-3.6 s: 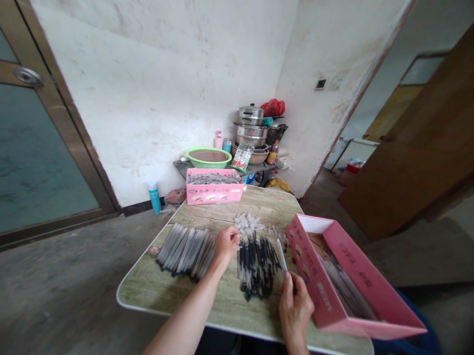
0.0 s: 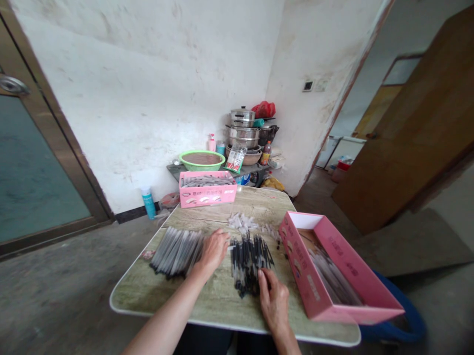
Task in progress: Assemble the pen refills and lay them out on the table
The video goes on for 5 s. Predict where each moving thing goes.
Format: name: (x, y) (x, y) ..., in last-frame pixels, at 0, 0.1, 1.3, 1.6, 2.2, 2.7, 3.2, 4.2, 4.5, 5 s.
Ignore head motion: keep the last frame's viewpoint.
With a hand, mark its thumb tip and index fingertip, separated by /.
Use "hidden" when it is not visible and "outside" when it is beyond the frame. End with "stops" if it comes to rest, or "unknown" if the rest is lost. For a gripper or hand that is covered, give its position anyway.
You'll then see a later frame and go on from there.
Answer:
translucent pen barrel: hidden hidden hidden hidden (320, 244) (284, 240) (266, 245) (240, 256) (244, 249) (242, 251)
thin black pen refill: hidden hidden hidden hidden (231, 252) (244, 255) (254, 257) hidden hidden hidden

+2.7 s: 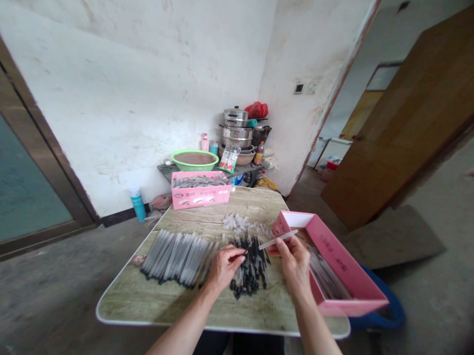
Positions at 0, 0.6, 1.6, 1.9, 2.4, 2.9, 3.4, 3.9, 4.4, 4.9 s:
translucent pen barrel: (278, 240) (261, 244) (235, 257) (239, 250) (237, 252) (229, 245) stops
thin black pen refill: (239, 255) (249, 257) hidden hidden hidden hidden hidden hidden hidden hidden
left hand: (244, 257)/(248, 254) (250, 262)/(254, 255) (234, 243)/(238, 246) (240, 252)/(242, 250) (238, 252)/(238, 249) (230, 242)/(230, 243) (230, 243)/(230, 242) (230, 242)/(230, 243) (230, 243)/(231, 243) (233, 245)/(232, 244)
right hand: (278, 239)/(277, 240) (261, 240)/(262, 247) (238, 277)/(238, 287) (241, 266)/(241, 277) (244, 262)/(246, 276) (274, 265)/(271, 267) (274, 263)/(273, 267) (273, 264)/(270, 267) (262, 264)/(259, 263) (248, 255)/(250, 257)

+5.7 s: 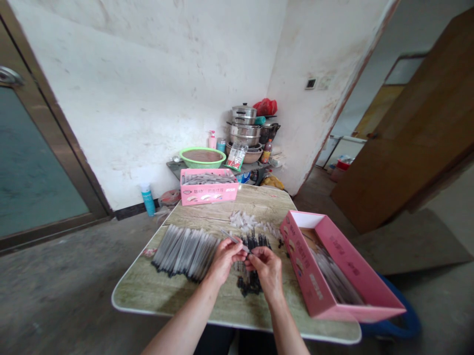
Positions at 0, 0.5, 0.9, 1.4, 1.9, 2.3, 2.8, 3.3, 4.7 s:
translucent pen barrel: (239, 244) (240, 245) (239, 245) (240, 244) (241, 247) (239, 245) (239, 243) (267, 248) (244, 252)
left hand: (241, 244)/(241, 243) (243, 246)/(242, 244) (243, 246)/(242, 245) (244, 247)/(244, 245) (246, 249)/(245, 247) (245, 247)/(244, 246) (248, 248)/(247, 249) (235, 232)/(232, 230) (235, 228)/(236, 227)
right hand: (251, 254)/(253, 255) (252, 251)/(251, 256) (252, 253)/(251, 258) (255, 251)/(251, 264) (257, 255)/(252, 266) (255, 254)/(252, 267) (253, 253)/(248, 267) (275, 262)/(271, 275) (256, 275)/(252, 286)

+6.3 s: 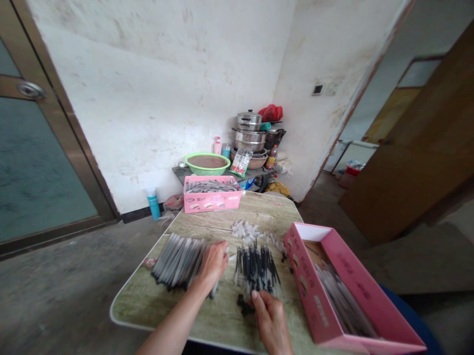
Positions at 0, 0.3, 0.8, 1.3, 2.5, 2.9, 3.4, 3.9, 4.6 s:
thin black pen refill: hidden hidden hidden hidden hidden (268, 277) (253, 274) (251, 270) (247, 256)
left hand: (226, 256)/(229, 251) (222, 259)/(227, 253) (229, 253)/(232, 247) (232, 243)/(236, 238) (242, 245)/(246, 242) (264, 271)/(268, 269) (255, 263)/(257, 268) (252, 265)/(256, 268) (247, 251)/(248, 250)
right hand: (254, 291)/(253, 312) (263, 294)/(260, 314) (266, 288)/(266, 290) (271, 285)/(268, 290) (275, 294)/(272, 300) (272, 286)/(270, 295) (352, 286)/(349, 285) (352, 292)/(347, 292) (267, 308)/(269, 322)

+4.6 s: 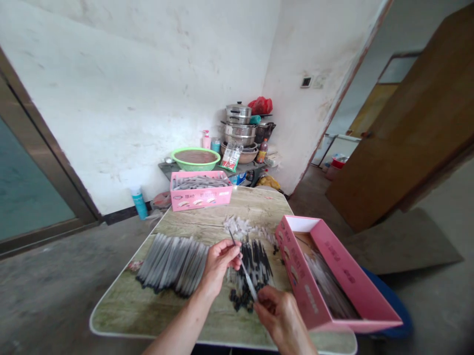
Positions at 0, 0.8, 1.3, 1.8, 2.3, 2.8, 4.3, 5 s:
translucent pen barrel: (253, 290) (254, 290) (254, 291) (254, 290) (254, 290) (264, 294) (261, 277) (235, 256)
left hand: (239, 247)/(240, 246) (240, 247)/(241, 246) (241, 247)/(241, 246) (241, 248)/(241, 247) (242, 248)/(242, 247) (243, 251)/(244, 250) (265, 280)/(255, 253) (234, 248)/(237, 251)
right hand: (260, 303)/(262, 316) (261, 303)/(264, 316) (261, 304)/(264, 315) (260, 305)/(265, 316) (261, 305)/(265, 316) (262, 293)/(265, 301) (267, 259)/(268, 269) (275, 276)/(273, 285)

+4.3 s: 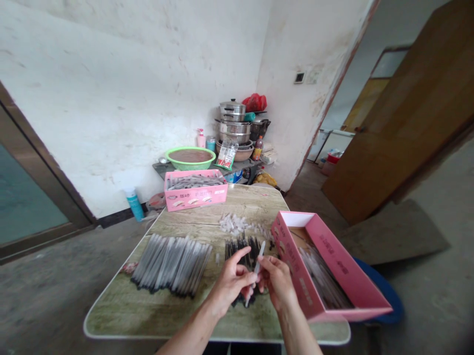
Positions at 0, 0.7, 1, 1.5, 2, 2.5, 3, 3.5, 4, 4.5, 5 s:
translucent pen barrel: (256, 272) (230, 253) (236, 258) (237, 259) (243, 262) stops
left hand: (259, 275)/(250, 249) (229, 246)/(231, 248) (229, 247)/(230, 249) (229, 248)/(231, 251) (233, 250)/(235, 253) (233, 249)/(235, 252) (232, 249)/(234, 251) (232, 250)/(234, 252) (233, 251)/(236, 253) stops
right hand: (260, 254)/(262, 264) (269, 271)/(267, 280) (269, 284)/(265, 287) (269, 281)/(269, 283) (262, 271)/(266, 272) (259, 269)/(264, 272) (261, 268)/(262, 271) (260, 268)/(261, 267) (265, 264)/(259, 283) (264, 267)/(260, 281) (263, 267)/(261, 290)

